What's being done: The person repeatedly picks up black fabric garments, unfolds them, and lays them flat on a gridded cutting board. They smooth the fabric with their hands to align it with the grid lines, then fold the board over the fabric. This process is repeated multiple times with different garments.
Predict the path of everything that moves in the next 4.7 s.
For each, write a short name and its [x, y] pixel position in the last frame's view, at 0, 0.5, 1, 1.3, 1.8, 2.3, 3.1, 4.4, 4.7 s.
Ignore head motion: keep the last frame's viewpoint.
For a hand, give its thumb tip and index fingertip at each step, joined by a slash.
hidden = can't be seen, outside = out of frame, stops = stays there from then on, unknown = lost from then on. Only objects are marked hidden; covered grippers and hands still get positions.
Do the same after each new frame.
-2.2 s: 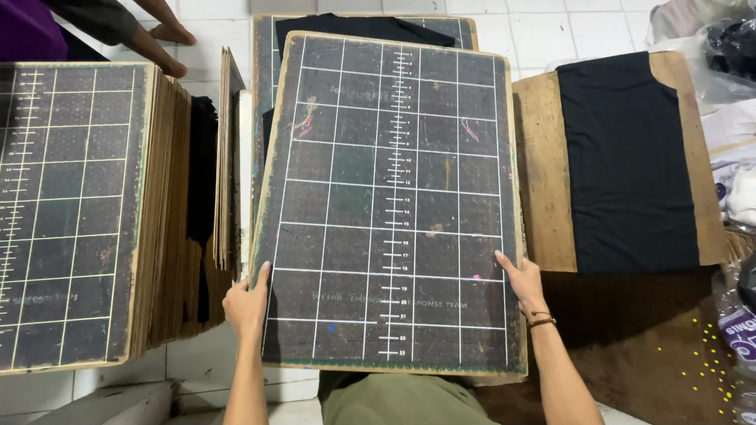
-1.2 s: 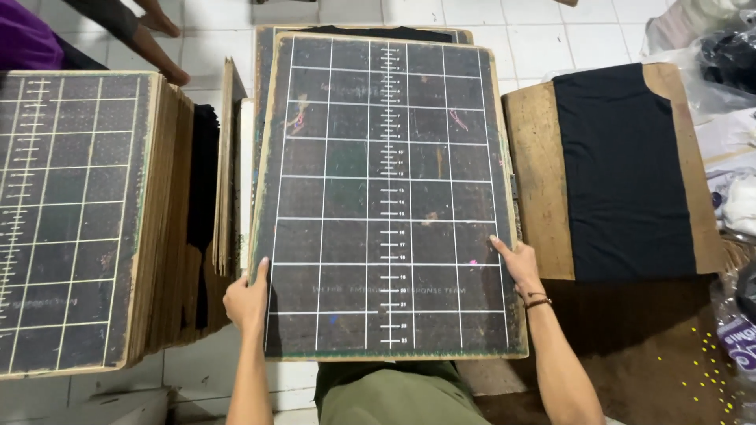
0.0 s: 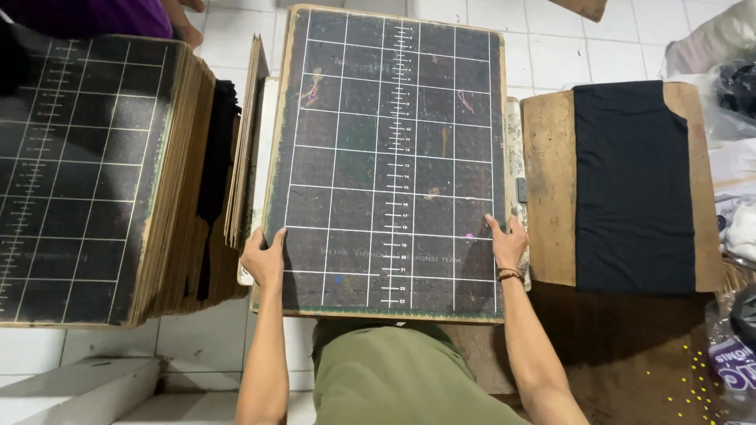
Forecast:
black fabric garment panel: [633, 187] [633, 187] [633, 187] [633, 187] [633, 187] [645, 185] [649, 191] [455, 177] [446, 185]
left hand: [285, 231]/[261, 229] [286, 232]/[263, 230] [286, 231]/[263, 227] [286, 234]/[263, 228] [280, 254]/[265, 237] [362, 225]/[349, 206] [429, 223]/[418, 201] [408, 215]/[409, 206] [412, 222]/[408, 219]
right hand: [487, 219]/[503, 225] [488, 216]/[512, 215] [491, 215]/[512, 215] [490, 216]/[510, 214] [516, 238]/[511, 240] [569, 236]/[571, 236] [683, 228]/[677, 232] [454, 180]/[457, 162] [419, 203]/[433, 179]

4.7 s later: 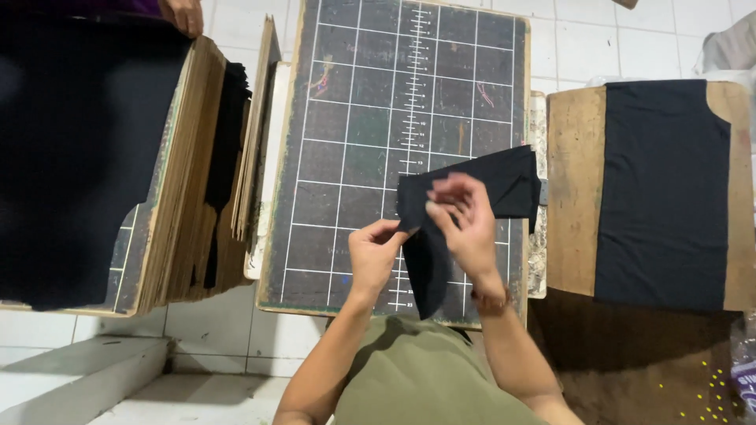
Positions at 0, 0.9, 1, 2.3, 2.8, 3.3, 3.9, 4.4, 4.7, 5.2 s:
black fabric garment panel: [455, 198] [435, 259] [428, 249] hidden hidden outside outside outside outside [427, 30]
left hand: [417, 228]/[412, 225] [345, 209]/[326, 190] [287, 179]/[305, 164] unknown
right hand: [424, 211]/[442, 184] [505, 257]/[516, 229] [539, 225]/[532, 214] unknown

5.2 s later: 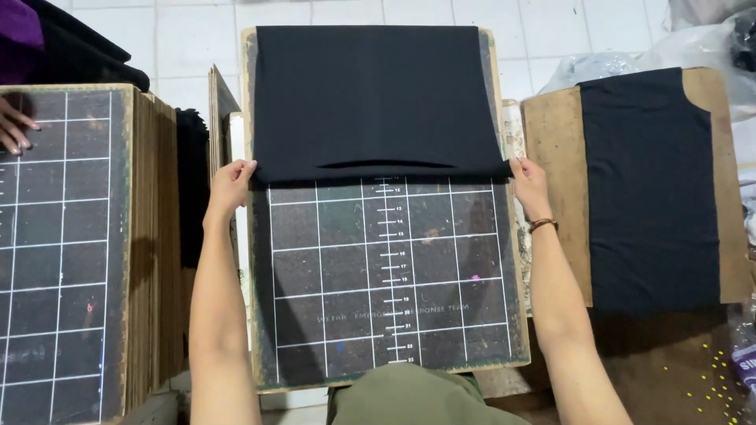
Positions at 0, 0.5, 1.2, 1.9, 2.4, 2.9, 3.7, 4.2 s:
black fabric garment panel: [376, 85] [380, 108] [380, 128] [382, 162] [383, 173] [384, 187] [385, 200] [385, 206]
left hand: [250, 162]/[255, 172] [252, 208]/[258, 214] [249, 237]/[255, 239] [254, 267]/[260, 269] [258, 285]/[263, 288] [257, 304]/[264, 307] [257, 327]/[264, 329] [258, 341]/[264, 342]
right hand: [516, 159]/[511, 168] [516, 201]/[508, 207] [515, 219]/[508, 226] [523, 242]/[515, 247] [522, 259]/[515, 265] [523, 283]/[517, 288] [526, 305]/[519, 311] [526, 315]/[519, 320]

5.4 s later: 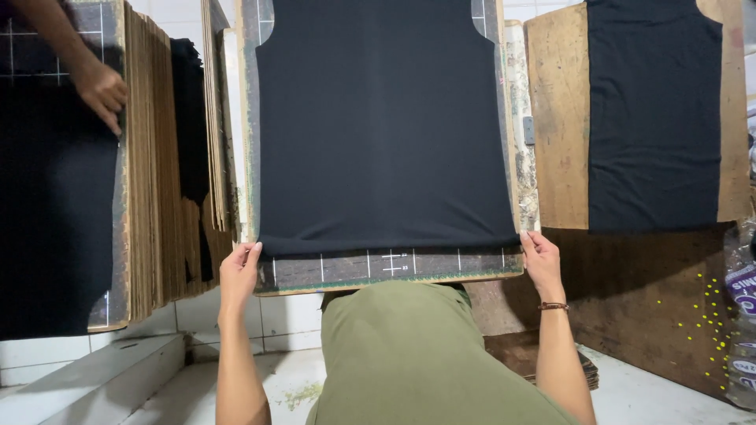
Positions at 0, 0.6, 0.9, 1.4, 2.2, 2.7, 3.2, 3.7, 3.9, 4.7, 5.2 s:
black fabric garment panel: [382, 109] [381, 112] [380, 112] [381, 115] [378, 125] [374, 135] [359, 124] [364, 102] [356, 84] [350, 70] [347, 71]
left hand: [257, 247]/[263, 249] [260, 254]/[266, 257] [259, 253]/[266, 257] [259, 254]/[265, 258] [275, 279]/[263, 266] [367, 246]/[365, 221] [300, 194]/[295, 202] [260, 71]/[256, 74] [255, 63]/[254, 66] [254, 52]/[249, 56] [253, 87]/[248, 99]
right hand: [524, 235]/[515, 239] [525, 238]/[518, 242] [525, 239]/[518, 243] [525, 239]/[518, 242] [504, 262]/[512, 249] [408, 242]/[402, 217] [364, 222]/[359, 218] [296, 142]/[291, 108] [288, 122]/[285, 88] [256, 80]/[253, 40] [245, 110]/[246, 62]

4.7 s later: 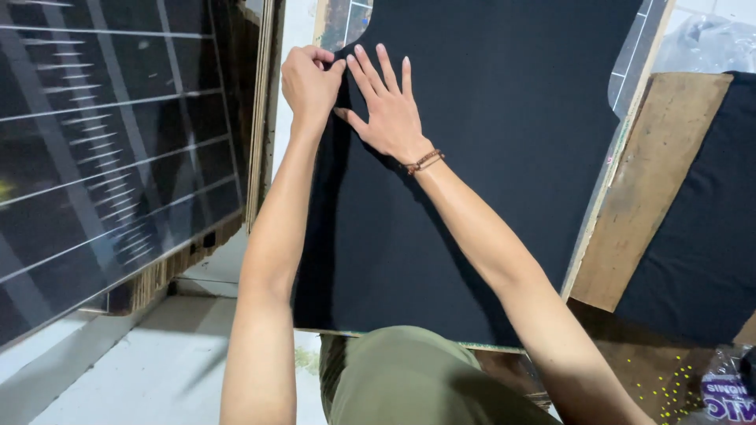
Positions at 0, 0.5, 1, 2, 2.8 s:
black fabric garment panel: [465, 144] [468, 158] [464, 187] [467, 243] [474, 165]
left hand: [340, 62]/[333, 64] [333, 117]/[322, 128] [323, 223]/[312, 220] [325, 307]/[314, 306] [627, 157]/[643, 130]
right hand: [338, 109]/[348, 57] [319, 152]/[335, 89] [306, 241]/[319, 180] outside/[346, 414] [645, 133]/[642, 131]

